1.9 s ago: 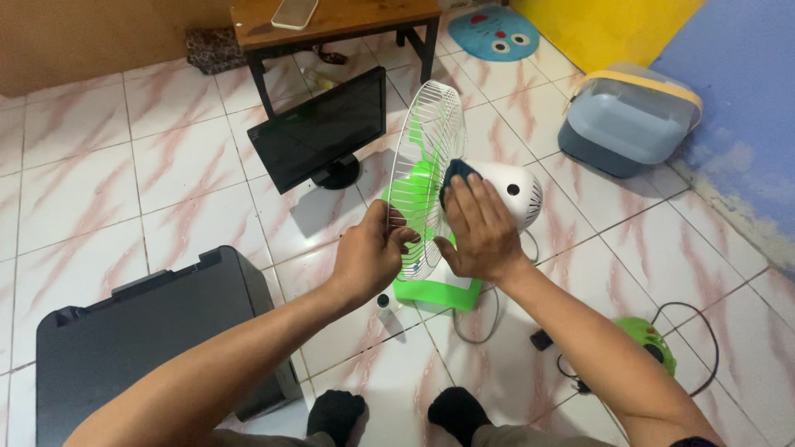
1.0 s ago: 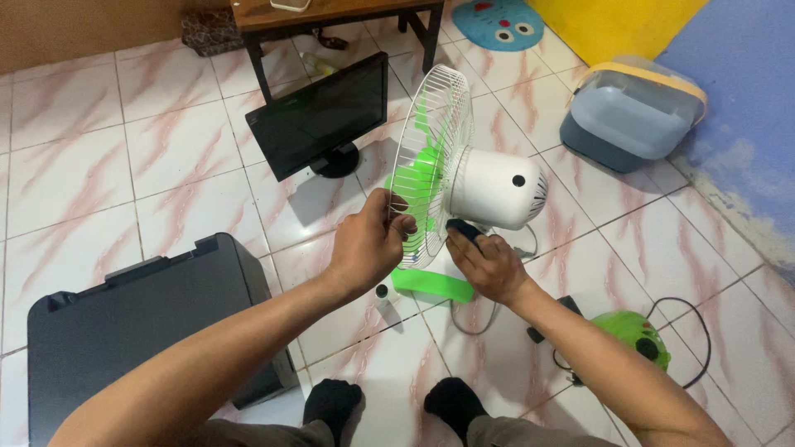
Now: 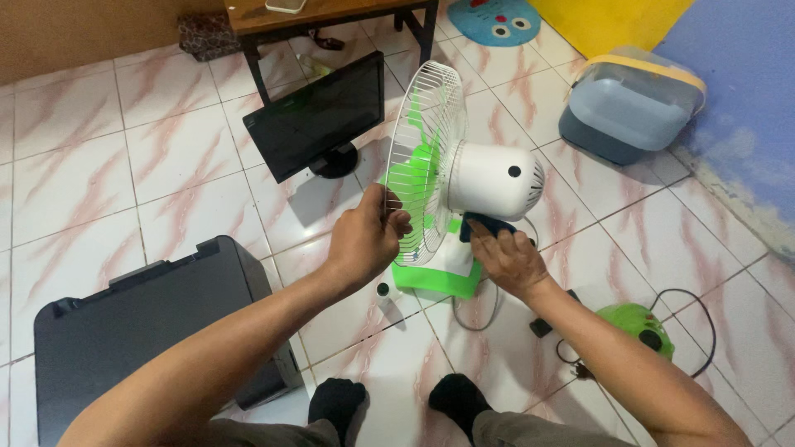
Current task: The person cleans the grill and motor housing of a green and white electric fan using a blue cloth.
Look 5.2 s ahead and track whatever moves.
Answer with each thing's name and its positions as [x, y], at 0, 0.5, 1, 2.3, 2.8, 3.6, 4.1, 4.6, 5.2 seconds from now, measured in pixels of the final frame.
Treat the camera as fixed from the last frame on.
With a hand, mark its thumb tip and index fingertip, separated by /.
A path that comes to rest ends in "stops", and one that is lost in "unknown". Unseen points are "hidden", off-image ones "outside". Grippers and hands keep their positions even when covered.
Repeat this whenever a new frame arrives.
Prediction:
dark blue cloth: [484, 227] [511, 237] [475, 236] [466, 267] [479, 228] [483, 225] [477, 225] [465, 232] [470, 227]
left hand: [402, 212]/[392, 209] [417, 222]/[378, 202] [422, 250]/[417, 201] [449, 243]/[458, 246] [470, 229]/[466, 222] [472, 218]/[470, 215] [476, 237]/[466, 228] [464, 236]/[451, 224] [465, 219]/[454, 208]
right hand: [483, 246]/[478, 232] [521, 259]/[521, 236] [488, 252]/[484, 216] [478, 266]/[480, 258] [494, 210]/[496, 206] [481, 215]/[479, 216] [502, 217]/[502, 217] [478, 229]/[479, 217] [480, 225]/[482, 218]

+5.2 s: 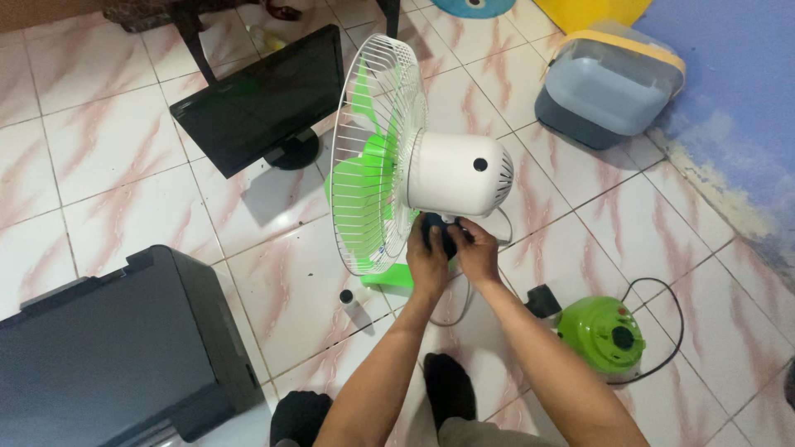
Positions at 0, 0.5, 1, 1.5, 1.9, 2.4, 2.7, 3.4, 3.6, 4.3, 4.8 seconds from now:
dark blue cloth: [440, 233] [430, 254] [445, 245] [435, 252] [453, 259] [444, 258] stops
left hand: [434, 227]/[421, 213] [423, 246]/[412, 231] [423, 252]/[412, 235] [425, 239]/[419, 214] [442, 235]/[425, 212] [428, 239]/[424, 212] stops
right hand: [452, 229]/[454, 220] [437, 250]/[440, 253] [448, 247]/[454, 237] [439, 247]/[444, 238] [459, 241]/[456, 239] [443, 237]/[449, 234] stops

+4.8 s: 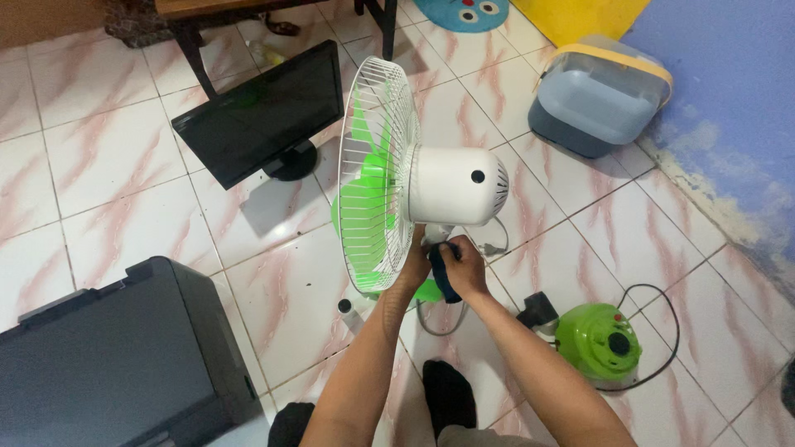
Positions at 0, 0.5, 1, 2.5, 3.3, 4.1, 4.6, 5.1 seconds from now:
dark blue cloth: [442, 269] [445, 267] [445, 268] [442, 268] [423, 269] [434, 293] [431, 296] [430, 248]
left hand: [428, 249]/[426, 223] [426, 250]/[428, 224] [423, 251]/[426, 226] [425, 252]/[424, 221] [409, 250]/[420, 231] [429, 299]/[425, 280] [402, 275]/[410, 282] [420, 248]/[419, 241]
right hand: [443, 245]/[448, 245] [446, 244]/[452, 245] [443, 244]/[449, 244] [440, 246]/[449, 245] [420, 251]/[441, 250] [434, 278]/[440, 275] [448, 301]/[453, 298] [456, 236]/[465, 221]

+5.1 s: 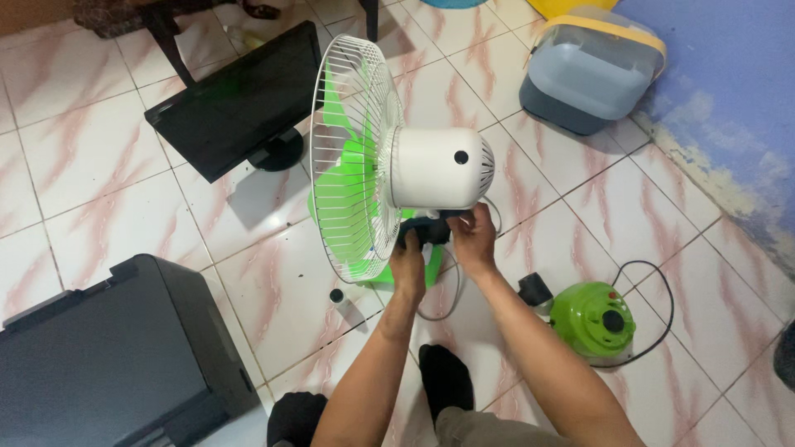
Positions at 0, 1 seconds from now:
dark blue cloth: [425, 232] [422, 252]
left hand: [414, 233]/[413, 226] [425, 263]/[405, 239]
right hand: [450, 219]/[459, 204] [430, 261]/[429, 262]

